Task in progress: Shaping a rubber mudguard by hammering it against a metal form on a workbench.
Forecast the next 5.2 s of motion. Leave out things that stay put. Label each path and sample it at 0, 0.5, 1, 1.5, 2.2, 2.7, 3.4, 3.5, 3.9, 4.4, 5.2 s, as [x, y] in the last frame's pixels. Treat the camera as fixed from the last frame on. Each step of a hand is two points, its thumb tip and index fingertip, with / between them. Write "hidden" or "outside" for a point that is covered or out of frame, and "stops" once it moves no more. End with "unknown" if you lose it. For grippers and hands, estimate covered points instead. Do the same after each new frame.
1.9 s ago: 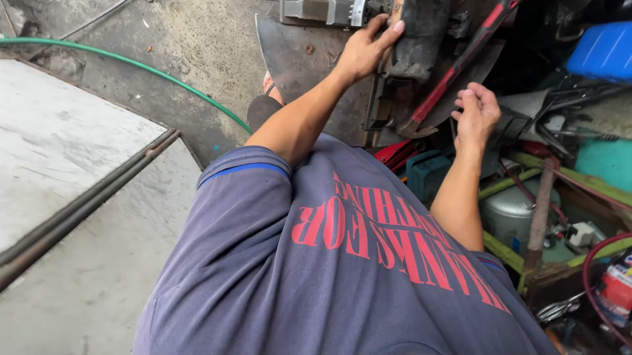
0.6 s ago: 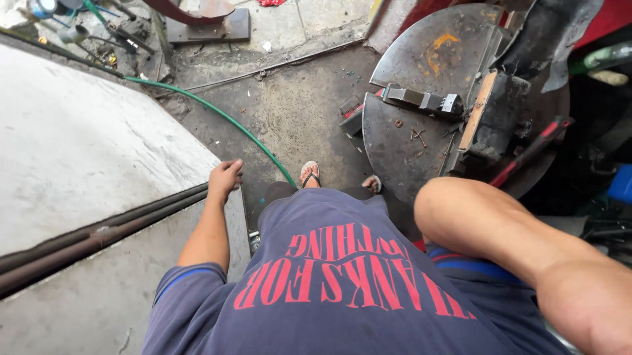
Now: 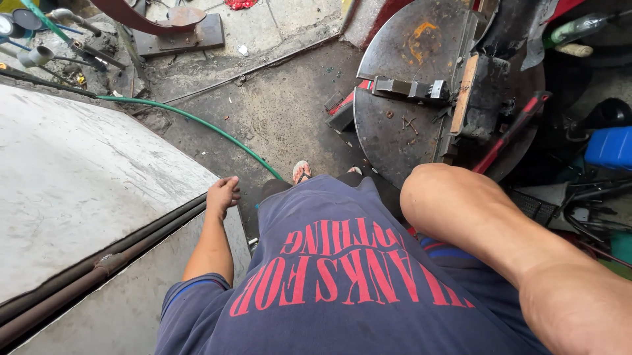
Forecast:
wooden block wrapped with black rubber sheet: [478, 96] [478, 96] [480, 109] [480, 102] [511, 99] [577, 117] [531, 117] [533, 113] [513, 95] [504, 85] [475, 84]
left hand: [237, 176]/[237, 179] [231, 185]/[230, 189] [230, 195]/[231, 198] [238, 179]/[239, 182] [312, 134]/[311, 132] [550, 120]/[543, 105] [523, 134]/[495, 142] [518, 131]/[490, 138] [503, 79]/[509, 37] [472, 100]/[471, 75] [449, 82]/[473, 24]

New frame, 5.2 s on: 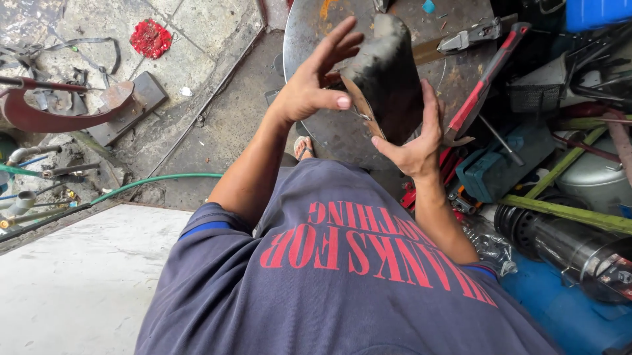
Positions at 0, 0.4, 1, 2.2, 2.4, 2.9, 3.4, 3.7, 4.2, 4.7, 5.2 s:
wooden block wrapped with black rubber sheet: [385, 79] [389, 67] [313, 70] [342, 87] [333, 86] [278, 108] [213, 152] [237, 194] [249, 217] [211, 166] [195, 101]
small rubber strip with wire: [392, 73] [392, 73] [392, 73] [392, 73] [392, 73] [392, 73] [392, 73] [392, 73] [389, 71] [336, 20] [343, 48]
left hand: [352, 103]/[351, 23] [335, 64]/[322, 45] [305, 44]/[347, 47] [317, 61]/[341, 76] [305, 60]/[334, 81] [248, 93]/[283, 97] [183, 168]/[221, 150] [206, 208]/[240, 193] [223, 234]/[240, 203] [173, 176]/[212, 160] [161, 108]/[186, 88]
right hand: [375, 138]/[426, 82] [370, 116]/[429, 78] [380, 124]/[388, 99] [363, 70]/[359, 57] [351, 135]/[349, 111] [326, 156]/[325, 136] [353, 113]/[357, 92] [362, 109]/[364, 101] [404, 50]/[407, 46] [339, 24]/[341, 27] [354, 68]/[366, 64]

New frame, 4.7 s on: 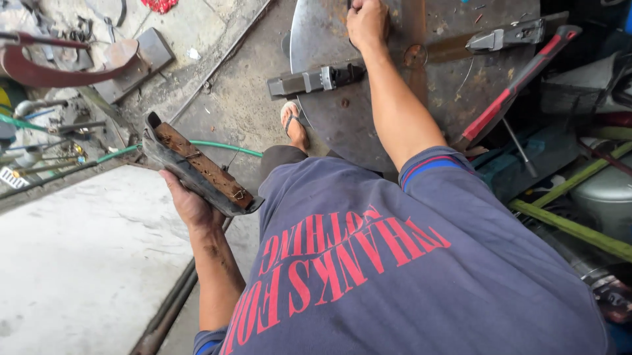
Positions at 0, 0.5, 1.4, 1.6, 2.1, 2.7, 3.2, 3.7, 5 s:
wooden block wrapped with black rubber sheet: [199, 166] [182, 101] [264, 120] [252, 108] [221, 113] [223, 119] [222, 130] [223, 140] [299, 131]
small rubber strip with wire: [351, 6] [352, 42] stops
left hand: [159, 175]/[200, 160] [144, 110]/[174, 84] [209, 108]/[258, 94] [211, 101]/[250, 85] [166, 103]/[215, 102] [208, 102]/[236, 113] [207, 157]/[203, 115] [213, 147]/[209, 149] [291, 137]/[264, 146]
right hand: [355, 9]/[356, 13] [364, 63]/[378, 59] [302, 168]/[294, 128] [270, 163]/[270, 110] [217, 145]/[251, 119] [220, 121]/[249, 132] [232, 111]/[247, 133] [238, 118]/[266, 127] [336, 120]/[345, 83]

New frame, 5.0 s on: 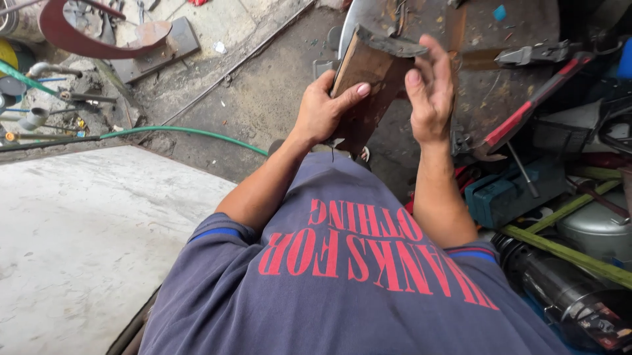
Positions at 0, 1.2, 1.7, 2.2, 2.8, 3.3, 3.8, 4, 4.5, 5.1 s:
wooden block wrapped with black rubber sheet: [373, 84] [437, 87] [418, 99] [407, 102] [394, 105] [355, 99] [346, 91] [339, 90] [331, 91] [346, 86]
claw hammer with red and black handle: [528, 105] [528, 105] [526, 105] [540, 118] [572, 120] [498, 103] [462, 94] [446, 97] [431, 104] [434, 103]
left hand: [366, 87]/[332, 98] [436, 72]/[429, 71] [407, 61]/[422, 55] [399, 64]/[400, 65] [390, 66]/[380, 62] [354, 60]/[338, 48] [346, 51]/[321, 40] [334, 49]/[312, 40] [323, 49]/[315, 50] [337, 53]/[344, 63]
right hand: [414, 74]/[425, 42] [468, 122]/[412, 112] [520, 106]/[529, 110] [515, 118]/[547, 109] [617, 93]/[578, 119] [513, 82]/[517, 71] [476, 68]/[473, 73] [447, 76]/[455, 71] [459, 86]/[437, 80] [449, 70]/[453, 86]

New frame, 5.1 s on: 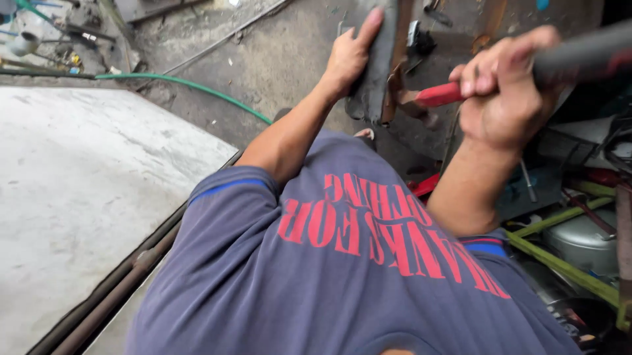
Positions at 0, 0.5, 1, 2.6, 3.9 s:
wooden block wrapped with black rubber sheet: [381, 59] [374, 46] [377, 49] [341, 53] [356, 68]
claw hammer with red and black handle: [494, 83] [530, 89] [502, 103] [503, 43] [477, 72]
left hand: [383, 19]/[381, 35] outside/[366, 7] outside outside [334, 3]/[364, 27]
right hand: [522, 45]/[514, 68] outside/[630, 79] [541, 71]/[531, 90] [628, 26]/[592, 31] [587, 11]/[535, 48]

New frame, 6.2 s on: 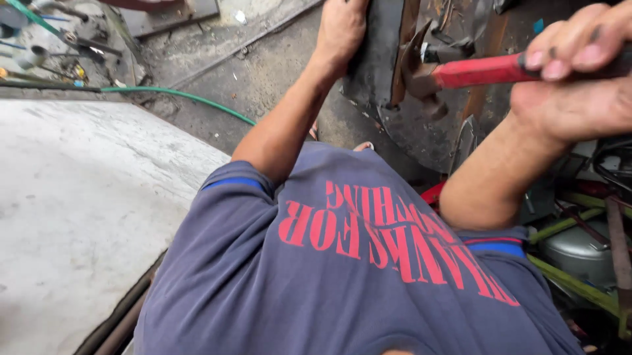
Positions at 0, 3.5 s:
claw hammer with red and black handle: [518, 67] [549, 92]
right hand: [622, 60]/[592, 54] outside

